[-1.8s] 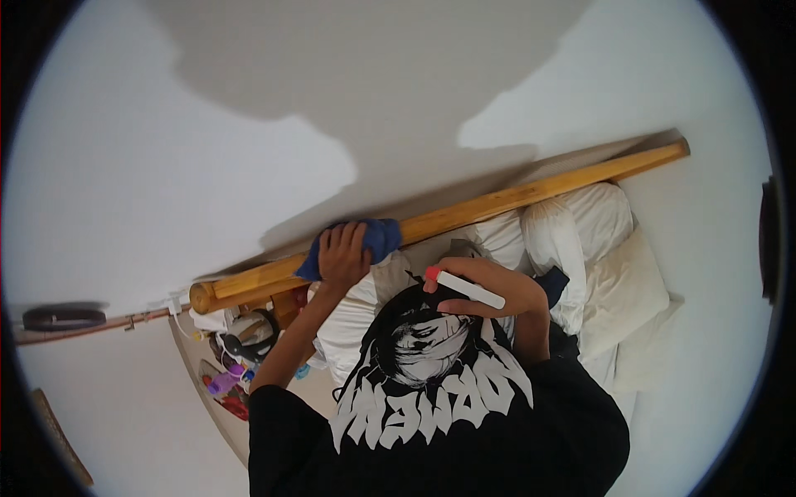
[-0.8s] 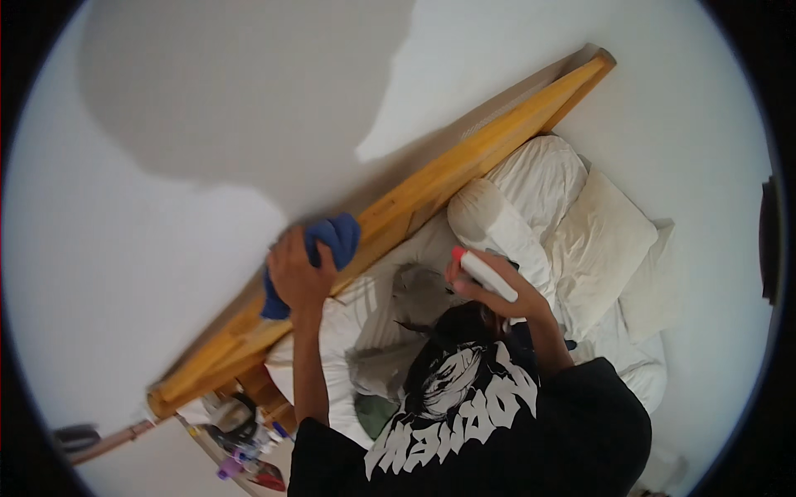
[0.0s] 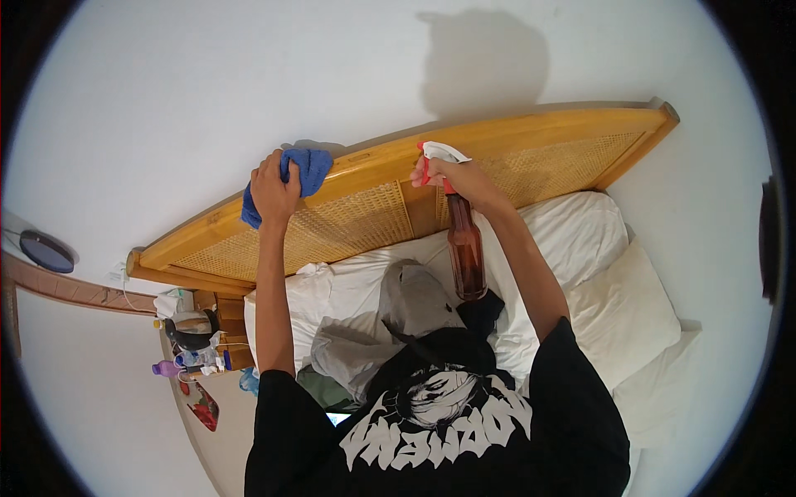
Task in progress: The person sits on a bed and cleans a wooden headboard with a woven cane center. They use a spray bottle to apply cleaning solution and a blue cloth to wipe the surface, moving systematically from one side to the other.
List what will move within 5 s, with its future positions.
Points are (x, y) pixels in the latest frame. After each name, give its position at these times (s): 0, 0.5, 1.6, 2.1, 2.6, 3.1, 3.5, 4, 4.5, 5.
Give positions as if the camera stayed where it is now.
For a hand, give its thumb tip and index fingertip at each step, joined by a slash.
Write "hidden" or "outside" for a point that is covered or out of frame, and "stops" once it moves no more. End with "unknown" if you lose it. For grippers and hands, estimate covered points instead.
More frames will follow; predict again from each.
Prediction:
blue cleaning cloth: (295, 178) (294, 176) (430, 131) (406, 156) (331, 172) (404, 159) (261, 197) (169, 236) (158, 245) (266, 201)
brown spray bottle with white and red trigger: (463, 231) (460, 225) (516, 305) (528, 304) (514, 304) (524, 316) (498, 309) (473, 321) (445, 314) (457, 307)
left hand: (291, 161)/(283, 153) (293, 161)/(282, 152) (403, 127)/(402, 110) (383, 158)/(374, 135) (330, 166)/(317, 153) (391, 168)/(374, 146) (247, 203)/(229, 196) (157, 236)/(152, 236) (148, 248)/(142, 249) (253, 200)/(239, 196)
right hand: (431, 169)/(417, 159) (423, 163)/(411, 159) (512, 269)/(503, 253) (530, 270)/(523, 251) (508, 282)/(496, 263) (523, 283)/(515, 267) (492, 279)/(483, 261) (468, 288)/(460, 270) (433, 284)/(429, 271) (443, 281)/(439, 270)

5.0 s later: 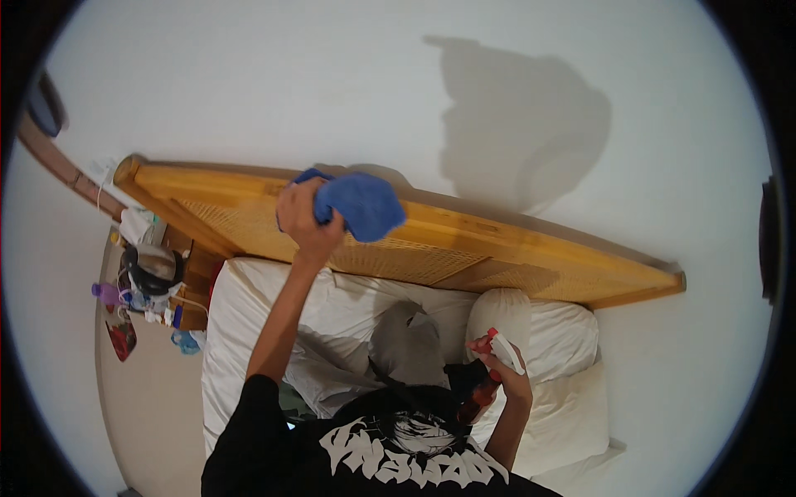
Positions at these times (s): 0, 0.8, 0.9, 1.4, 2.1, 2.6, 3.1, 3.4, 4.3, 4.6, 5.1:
blue cleaning cloth: (353, 204) (521, 242) (526, 240) (483, 210) (468, 197) (470, 205) (570, 246) (570, 248) (572, 253) (540, 242) (476, 235)
brown spray bottle with white and red trigger: (486, 385) (510, 402) (511, 409) (501, 452) (506, 466) (512, 453) (519, 447) (524, 444) (533, 422) (529, 421) (519, 431)
left hand: (338, 195)/(322, 180) (522, 234)/(522, 212) (530, 232)/(529, 211) (484, 197)/(466, 183) (467, 184)/(442, 171) (465, 192)/(449, 175) (578, 240)/(579, 217) (570, 241)/(566, 219) (576, 249)/(575, 229) (538, 237)/(538, 212) (454, 249)/(469, 229)
right hand: (482, 358)/(481, 347) (504, 379)/(504, 359) (507, 386)/(508, 366) (498, 432)/(504, 416) (507, 446)/(510, 438) (514, 434)/(518, 420) (522, 428)/(525, 419) (529, 425)/(532, 415) (538, 399)/(539, 387) (532, 399)/(534, 387) (520, 409)/(519, 399)

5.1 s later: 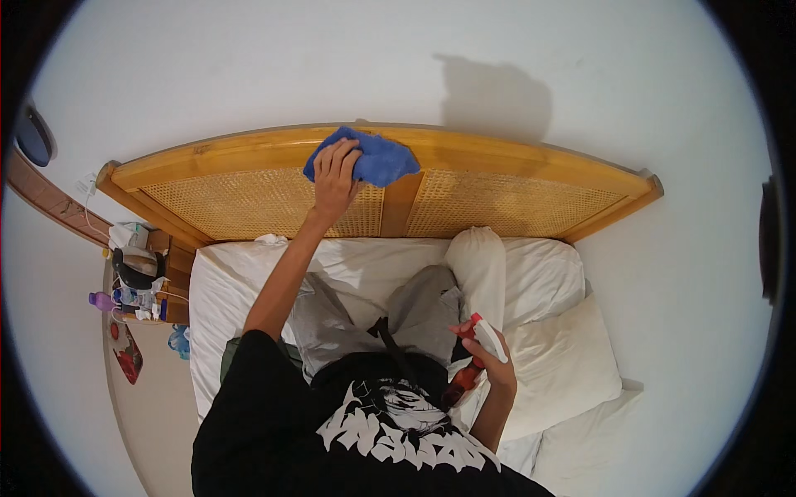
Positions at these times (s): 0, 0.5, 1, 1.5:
blue cleaning cloth: (371, 159) (360, 321) (371, 301) (393, 262)
brown spray bottle with white and red trigger: (469, 369) (430, 281) (425, 245) (428, 243)
left hand: (356, 179)/(356, 152) (346, 306)/(349, 301) (384, 291)/(381, 281) (415, 256)/(410, 257)
right hand: (464, 341)/(462, 329) (422, 247)/(421, 238) (416, 209)/(413, 203) (418, 210)/(416, 200)

